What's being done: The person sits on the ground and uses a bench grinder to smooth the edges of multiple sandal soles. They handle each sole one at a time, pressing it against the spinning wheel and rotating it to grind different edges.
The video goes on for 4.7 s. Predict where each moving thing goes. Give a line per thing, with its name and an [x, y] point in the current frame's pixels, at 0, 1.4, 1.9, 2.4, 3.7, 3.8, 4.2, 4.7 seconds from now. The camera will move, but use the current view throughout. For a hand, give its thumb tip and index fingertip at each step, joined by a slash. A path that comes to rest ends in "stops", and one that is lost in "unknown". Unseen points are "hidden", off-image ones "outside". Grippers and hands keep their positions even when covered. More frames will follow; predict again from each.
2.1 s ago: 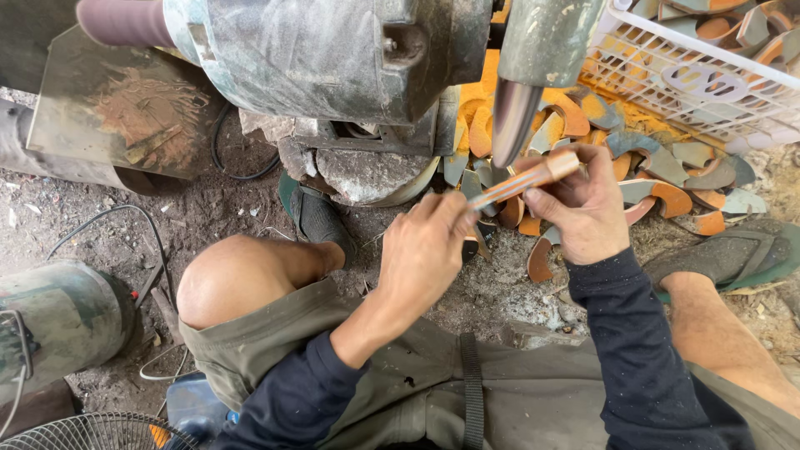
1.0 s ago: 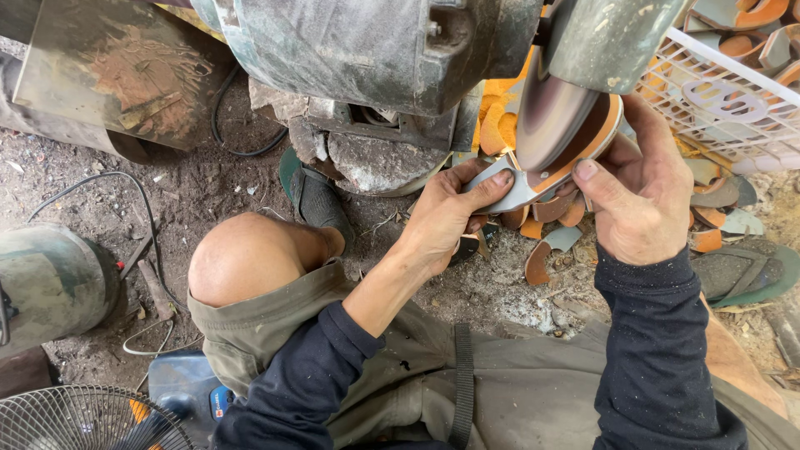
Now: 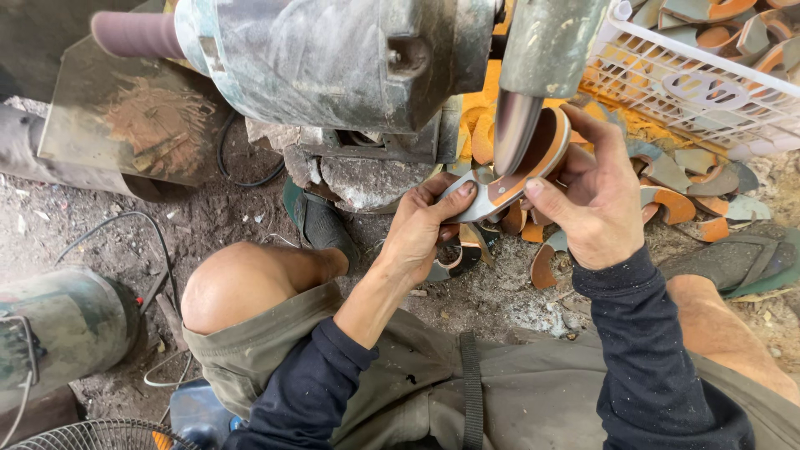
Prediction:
curved brown and grey sole piece: [518, 183] [510, 200] [513, 206] [519, 206] hidden hidden hidden hidden
curved orange and grey sole piece: hidden hidden hidden hidden [520, 191] [546, 202] [544, 237] [532, 221]
left hand: [468, 185]/[473, 193] [461, 193]/[463, 195] [465, 209]/[449, 192] [473, 202]/[459, 184] [479, 219]/[474, 216] [479, 221]/[474, 221] [554, 269]/[541, 242] [568, 245]/[573, 245]
right hand: [530, 183]/[565, 111] [520, 214]/[560, 157] [530, 221]/[563, 170] [554, 186]/[566, 158] [507, 240]/[502, 231] [508, 241]/[496, 222] [578, 178]/[561, 165] [543, 171]/[536, 150]

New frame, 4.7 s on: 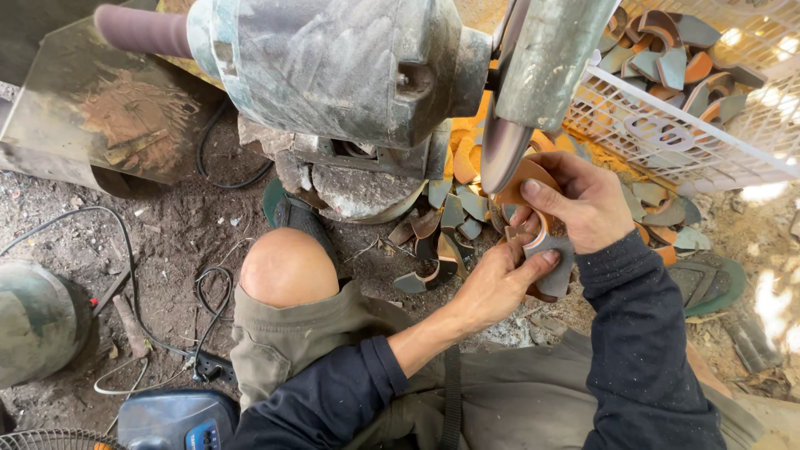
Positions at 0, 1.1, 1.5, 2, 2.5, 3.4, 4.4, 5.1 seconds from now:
curved orange and grey sole piece: [545, 219] [559, 192] [542, 222] [529, 227] [538, 199] [565, 193] [557, 193] [556, 189]
left hand: [551, 256]/[554, 257] [555, 227]/[558, 219] [547, 256]/[551, 248] [532, 264]/[516, 241] [540, 241]/[518, 201] [572, 239]/[563, 219] [557, 264]/[552, 286] [544, 262]/[530, 248]
right hand: [532, 186]/[525, 167] [529, 158]/[521, 142] [523, 189]/[514, 174] [552, 191]/[543, 182] [539, 199]/[541, 159] [541, 185]/[532, 164] [539, 180]/[533, 160] [539, 171]/[538, 148]

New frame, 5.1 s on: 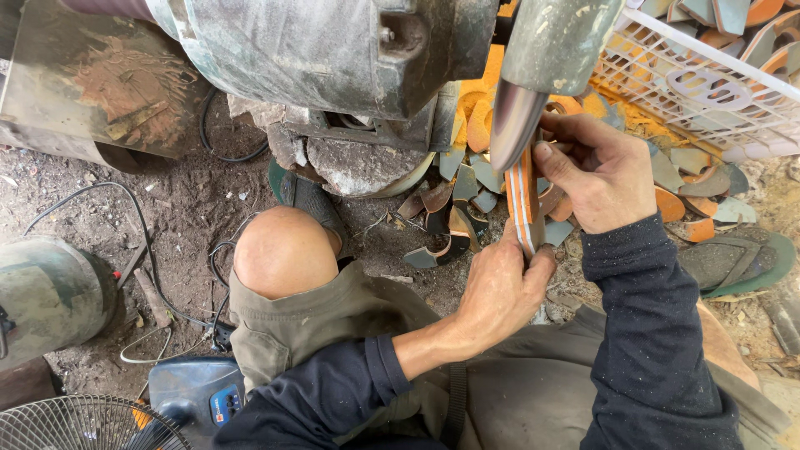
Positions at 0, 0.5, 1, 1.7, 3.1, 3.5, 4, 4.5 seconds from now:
curved orange and grey sole piece: [522, 200] [519, 195] [520, 188] [518, 176] [529, 202] [579, 174] [545, 155] [545, 143]
left hand: [545, 253]/[531, 236] [536, 245]/[522, 241] [535, 236]/[524, 231] [532, 219]/[522, 218] [471, 213]/[477, 178] [493, 245]/[476, 199] [525, 195]/[531, 190] [528, 177]/[529, 182]
right hand: [542, 150]/[542, 122] [546, 143]/[544, 115] [546, 131]/[547, 104] [550, 118]/[552, 95] [588, 197]/[553, 154] [569, 217]/[580, 194] [591, 134]/[561, 140] [594, 123]/[566, 132]

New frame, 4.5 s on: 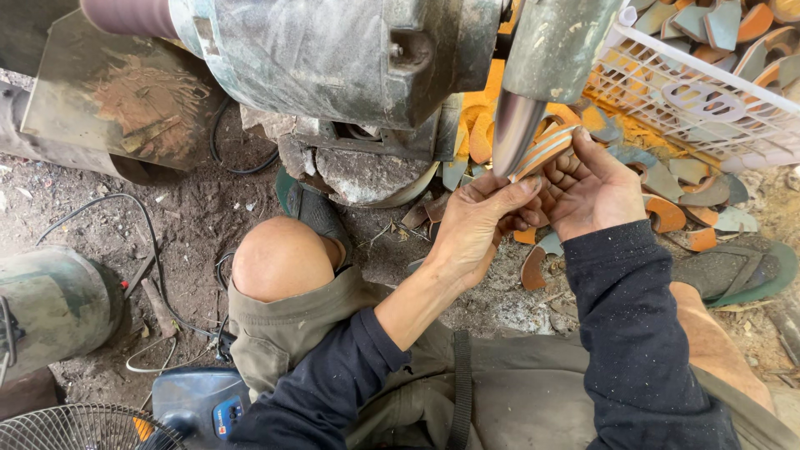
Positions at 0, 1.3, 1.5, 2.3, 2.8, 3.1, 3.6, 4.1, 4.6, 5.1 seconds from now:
curved orange and grey sole piece: [544, 153] [548, 138] [544, 142] [534, 165] [529, 177] [529, 185] [528, 198] [527, 203] [564, 215] [546, 239]
left hand: [528, 185]/[529, 190] [534, 184]/[550, 187] [537, 187]/[553, 186] [543, 195]/[556, 197] [544, 204]/[558, 208] [549, 211]/[561, 214] [551, 223]/[563, 224] [550, 237]/[558, 235] [504, 247]/[491, 207] [489, 247]/[494, 214]
right hand: [591, 134]/[564, 142] [570, 116]/[563, 127] [567, 116]/[564, 128] [551, 126]/[558, 132] [541, 140]/[553, 140] [536, 150]/[549, 149] [531, 164]/[549, 161] [526, 180]/[543, 173] [600, 182]/[559, 194] [604, 163]/[541, 214]

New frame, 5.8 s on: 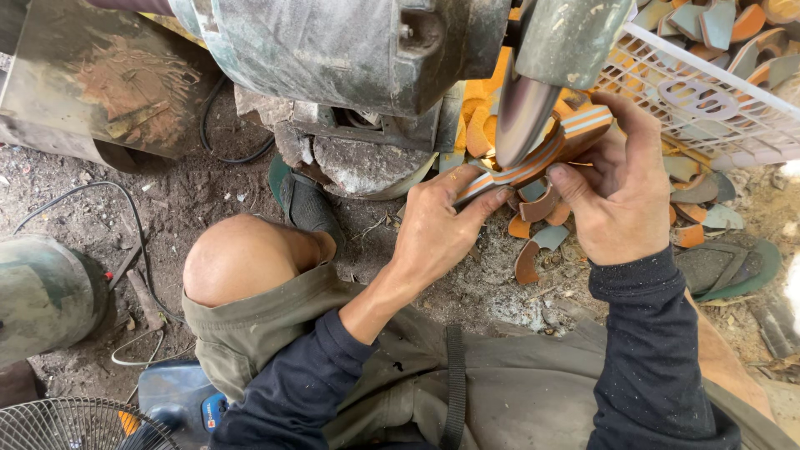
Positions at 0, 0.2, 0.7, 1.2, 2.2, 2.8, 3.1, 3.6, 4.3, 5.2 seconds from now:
curved orange and grey sole piece: [540, 157] [544, 154] [545, 148] [542, 148] [532, 162] [525, 167] [524, 169] [517, 176] [503, 195] [541, 171]
left hand: [506, 193]/[498, 164] [505, 191]/[495, 171] [504, 186]/[493, 170] [495, 188]/[486, 175] [491, 190]/[475, 187] [490, 192]/[473, 191] [488, 194]/[471, 185] [481, 197]/[465, 186] [472, 224]/[459, 217] [491, 188]/[488, 178]
right hand: [550, 166]/[602, 104] [554, 164]/[603, 96] [550, 156]/[598, 94] [543, 158]/[585, 98] [533, 167]/[571, 107] [530, 172]/[566, 116] [525, 174]/[559, 123] [520, 185]/[550, 133] [518, 206]/[531, 167] [577, 175]/[587, 104]

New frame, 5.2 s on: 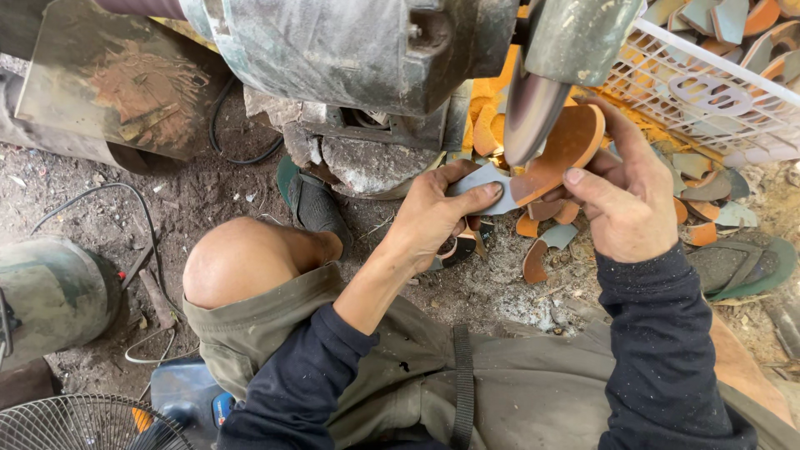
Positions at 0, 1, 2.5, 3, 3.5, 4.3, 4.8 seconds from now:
curved orange and grey sole piece: [545, 172] [544, 165] [532, 173] [531, 180] [522, 186] [554, 160] [562, 158]
left hand: [495, 190]/[492, 179] [494, 175]/[499, 174] [478, 171]/[477, 176] [474, 172]/[471, 176] [471, 176]/[468, 179] [498, 169]/[494, 164] [502, 164]/[502, 165]
right hand: [581, 177]/[591, 105] [575, 148]/[583, 82] [546, 172]/[583, 116] [542, 185]/[580, 134] [531, 201]/[571, 146] [575, 166]/[601, 91] [583, 149]/[607, 83]

